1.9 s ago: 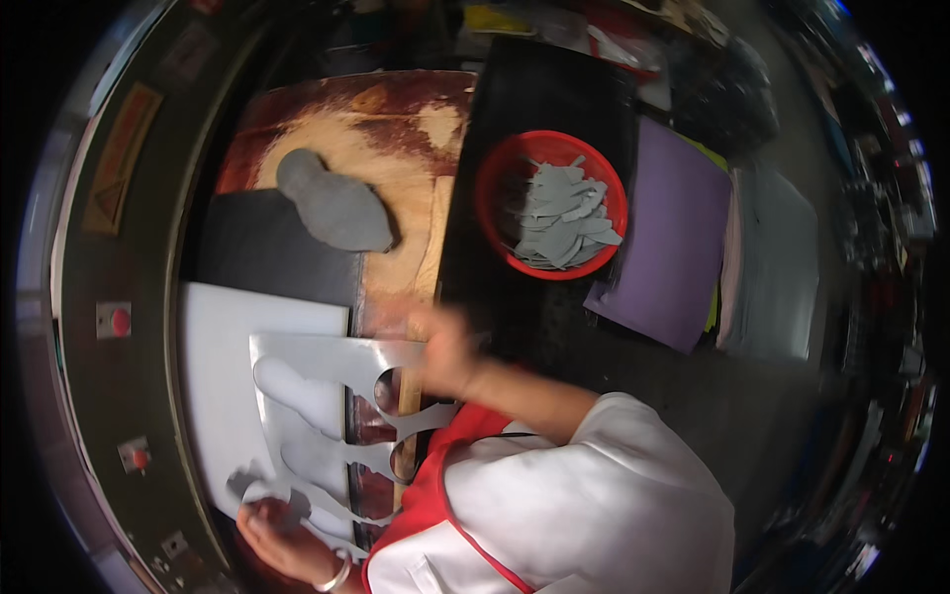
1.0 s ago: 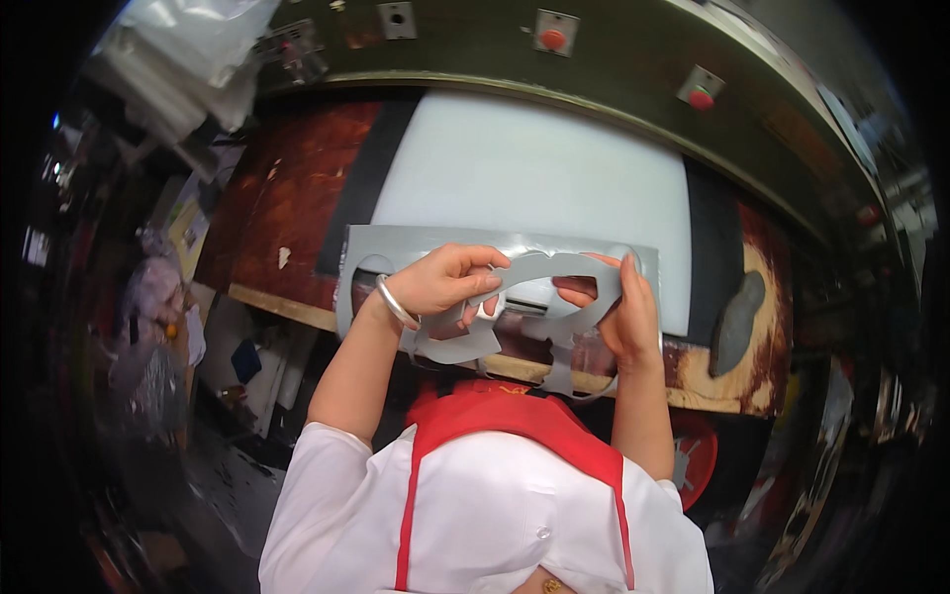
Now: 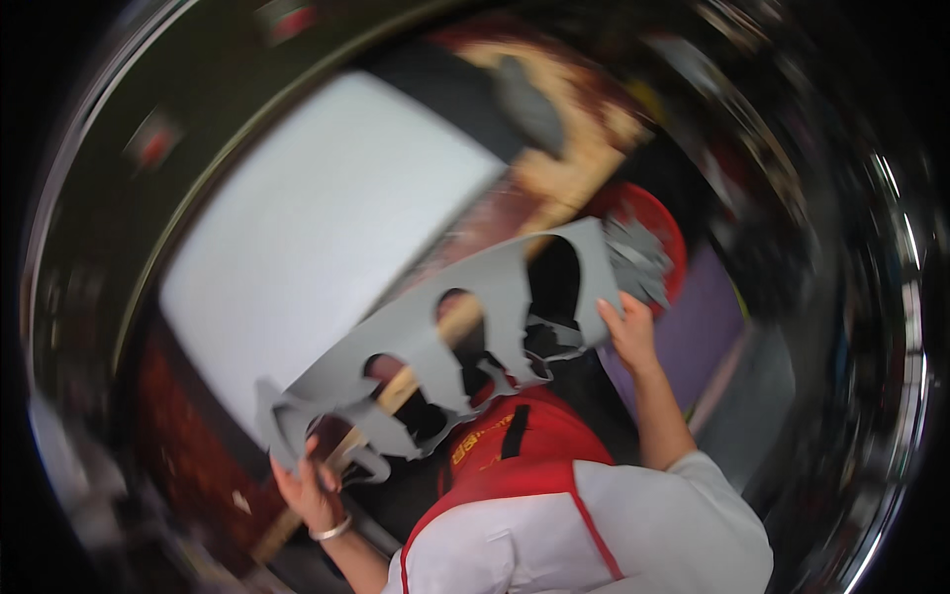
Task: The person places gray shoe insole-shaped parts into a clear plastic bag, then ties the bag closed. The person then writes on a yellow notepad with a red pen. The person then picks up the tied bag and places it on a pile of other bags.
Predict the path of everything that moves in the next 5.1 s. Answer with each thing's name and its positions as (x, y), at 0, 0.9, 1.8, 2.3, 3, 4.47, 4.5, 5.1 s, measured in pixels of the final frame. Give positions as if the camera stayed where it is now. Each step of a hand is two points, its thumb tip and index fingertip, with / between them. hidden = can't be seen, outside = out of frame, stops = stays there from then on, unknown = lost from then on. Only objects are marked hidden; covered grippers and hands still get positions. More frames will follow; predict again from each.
gray sheet with cut-out holes: (438, 345) (556, 577) hidden hidden hidden hidden hidden hidden
gray looped shoe part: (288, 422) (666, 515) (460, 592) outside hidden outside stops
clear plastic bag of gray parts: hidden outside outside outside outside (198, 591) stops
left hand: (300, 462)/(281, 443) (685, 505)/(684, 484) outside outside unknown
right hand: (598, 305)/(594, 299) outside (306, 451)/(299, 435) (198, 530)/(192, 525) (163, 592)/(148, 579) (156, 593)/(156, 593) stops

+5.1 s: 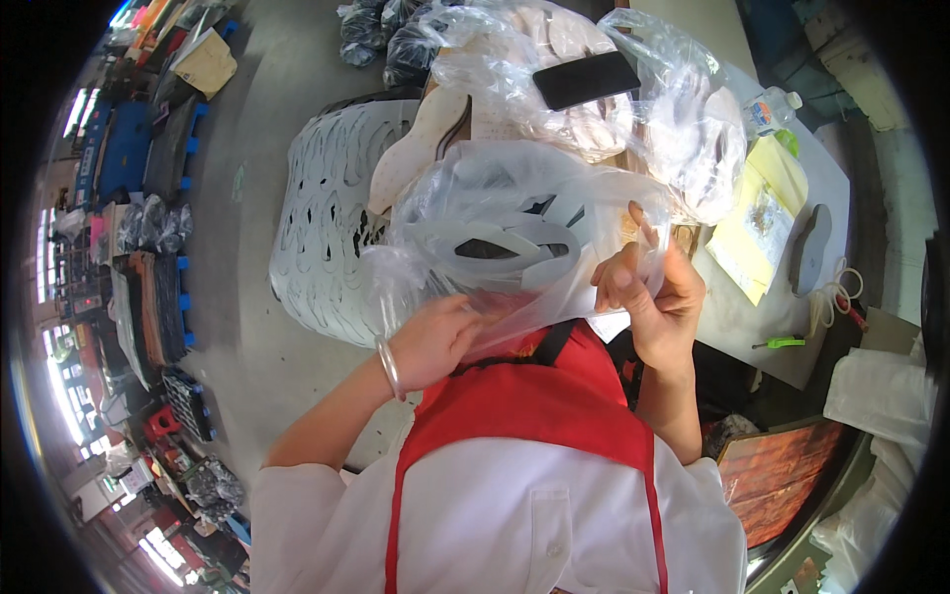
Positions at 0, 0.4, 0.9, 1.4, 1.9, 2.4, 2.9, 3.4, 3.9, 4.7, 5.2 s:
gray looped shoe part: (497, 249) (497, 249) (530, 240) (522, 245) (532, 229) (512, 225) (527, 217) (492, 236) (577, 231) (432, 210) (443, 196)
clear plastic bag of gray parts: (508, 245) (509, 241) (526, 243) (534, 245) (550, 243) (531, 244) (541, 235) (542, 231) (558, 248) (549, 234) (547, 231)
left hand: (481, 338)/(475, 307) (441, 322)/(431, 298) (568, 231)/(569, 219) (544, 238)/(546, 220) (556, 196)/(560, 163) (481, 205)/(500, 163) (483, 208)/(527, 161) (387, 183)/(453, 182) (581, 205)/(601, 193) (406, 224)/(405, 186) (349, 209)/(429, 166)
right hand: (613, 275)/(625, 209) (639, 274)/(666, 209) (639, 281)/(658, 224) (634, 287)/(660, 228) (654, 273)/(670, 220) (629, 270)/(641, 218) (648, 253)/(673, 192) (642, 231)/(667, 175) (657, 226)/(688, 167) (670, 250)/(703, 183) (657, 290)/(693, 206)

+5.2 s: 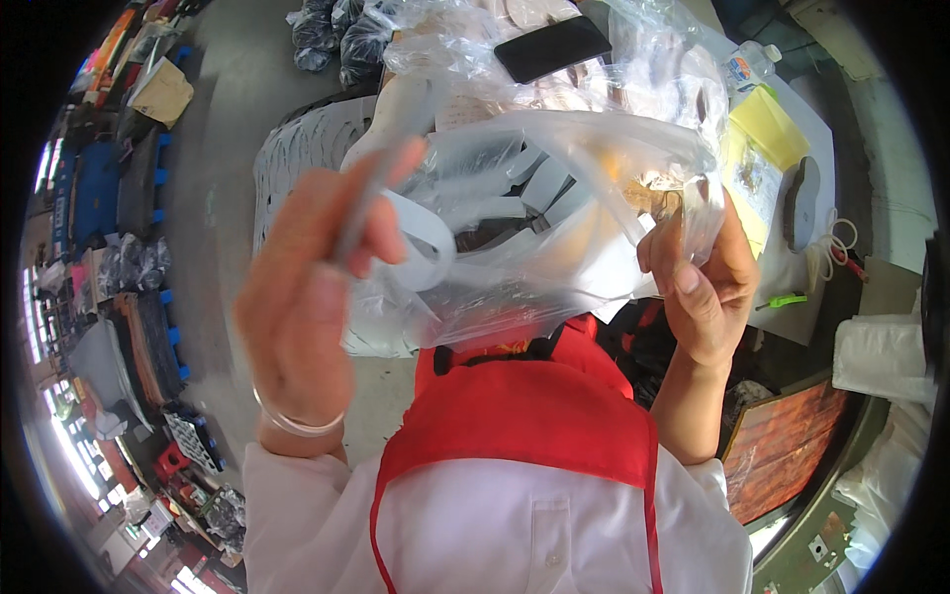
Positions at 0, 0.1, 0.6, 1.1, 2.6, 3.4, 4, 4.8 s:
gray looped shoe part: (393, 200) (432, 204) (430, 136) (368, 206) (389, 351) (456, 196) (260, 221) (504, 153)
clear plastic bag of gray parts: (534, 223) (540, 217) (555, 214) (555, 214) (555, 214) (555, 214) (423, 236) (512, 148)
left hand: (274, 240)/(378, 162) (374, 240)/(422, 173) (322, 194)/(338, 110) (266, 302)/(262, 230) (333, 351)/(350, 344) (370, 191)/(383, 167) (194, 278)/(188, 240) (483, 120)/(477, 86)
right hand: (669, 275)/(699, 174) (680, 269)/(701, 169) (712, 265)/(788, 213) (502, 266)/(443, 296) (491, 300)/(486, 267) (628, 202)/(667, 189) (653, 101)/(553, 33) (707, 84)/(602, 18)

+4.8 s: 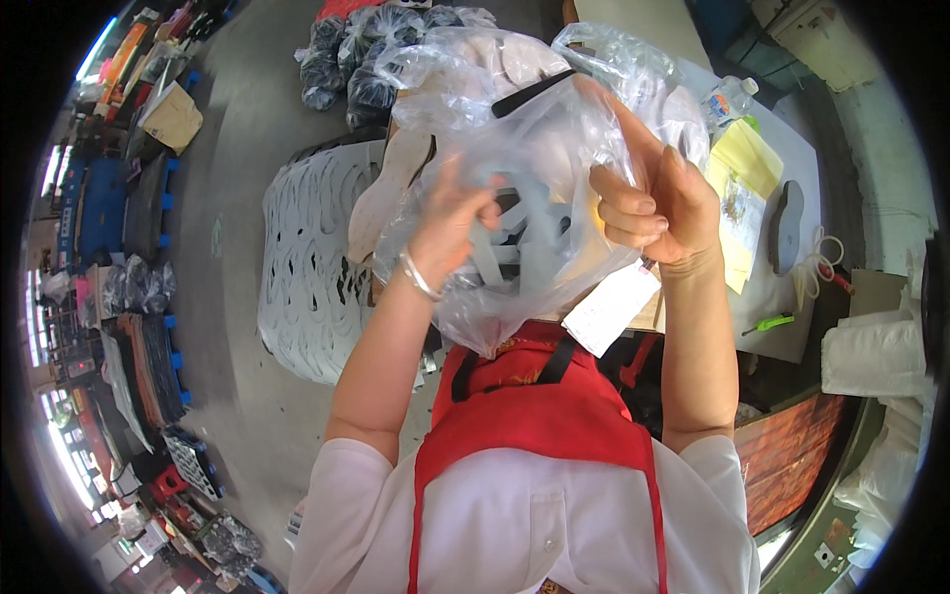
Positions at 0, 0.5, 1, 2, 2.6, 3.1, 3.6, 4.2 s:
gray looped shoe part: (502, 208) (307, 184) (473, 213) (488, 219) (476, 226) (469, 244) (496, 229) (487, 231)
clear plastic bag of gray parts: (508, 220) (472, 218) (473, 208) (495, 213) (477, 215) (465, 238) (484, 227) (493, 243)
left hand: (483, 180)/(477, 145) (292, 196)/(248, 169) (462, 201)/(474, 165) (479, 246)/(479, 217) (402, 257)/(393, 232) (405, 273)/(404, 246) (471, 257)/(471, 243) (452, 251)/(459, 233)
right hand: (669, 150)/(583, 91) (623, 141)/(566, 73) (639, 152)/(586, 81) (650, 185)/(613, 103) (636, 188)/(602, 106) (611, 239)/(585, 147) (626, 230)/(604, 136) (617, 251)/(600, 147)

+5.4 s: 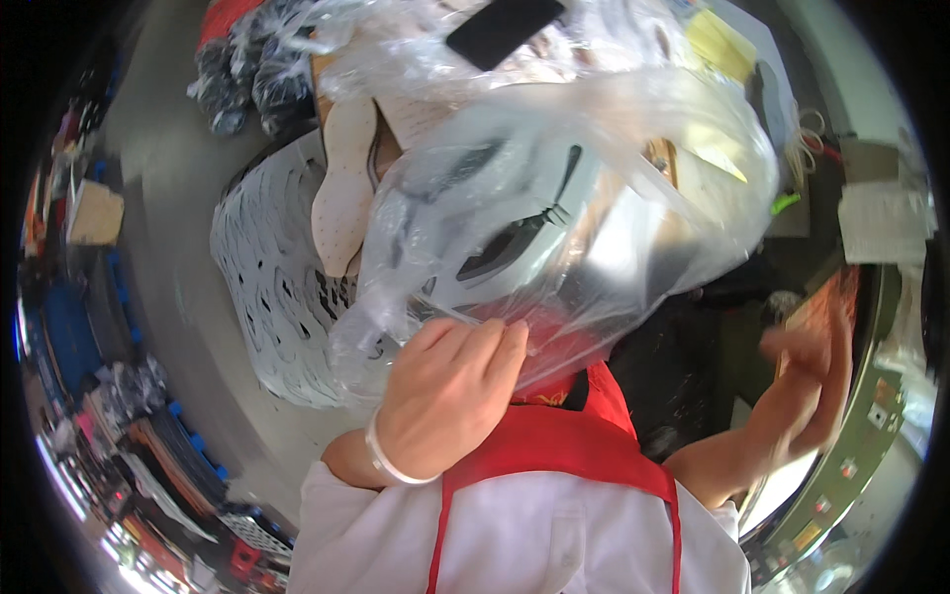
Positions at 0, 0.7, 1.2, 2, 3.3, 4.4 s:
gray looped shoe part: hidden hidden hidden (635, 561) (657, 593) outside
left hand: (500, 361)/(516, 329) (628, 527)/(648, 532) (672, 522)/(675, 524) (606, 523)/(610, 517) (616, 530)/(621, 524) (613, 547)/(629, 526)
right hand: (814, 372)/(827, 301) outside (644, 565)/(650, 555) (612, 543)/(611, 541) (637, 582)/(638, 578) (655, 512)/(639, 505)

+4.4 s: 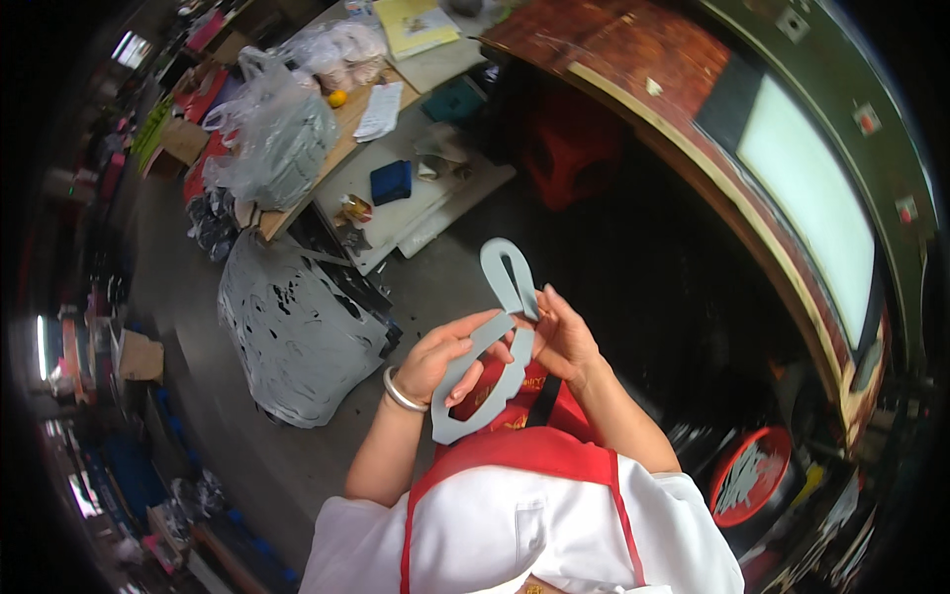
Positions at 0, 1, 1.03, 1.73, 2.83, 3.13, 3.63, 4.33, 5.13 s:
clear plastic bag of gray parts: (279, 141) (279, 141) (279, 141) (279, 141) (279, 144) (279, 148) (247, 141) (233, 122) (230, 133)
gray looped shoe part: (490, 345) (310, 85) (300, 82) (194, 142) (238, 110) (231, 125) (231, 125) (231, 125) hidden
left hand: (470, 339)/(500, 311) (346, 231)/(337, 210) (336, 227)/(326, 205) (180, 242)/(197, 225) (269, 159)/(271, 158) (272, 195)/(270, 190) (239, 209)/(227, 206) (216, 166)/(205, 153) (211, 121)/(207, 120)
right hand: (552, 287)/(517, 290) (395, 108)/(383, 111) (386, 102)/(374, 105) (255, 143)/(250, 147) (303, 177)/(299, 175) (292, 149)/(283, 142) (293, 73)/(299, 73) (293, 53)/(292, 45) (243, 132)/(229, 115)

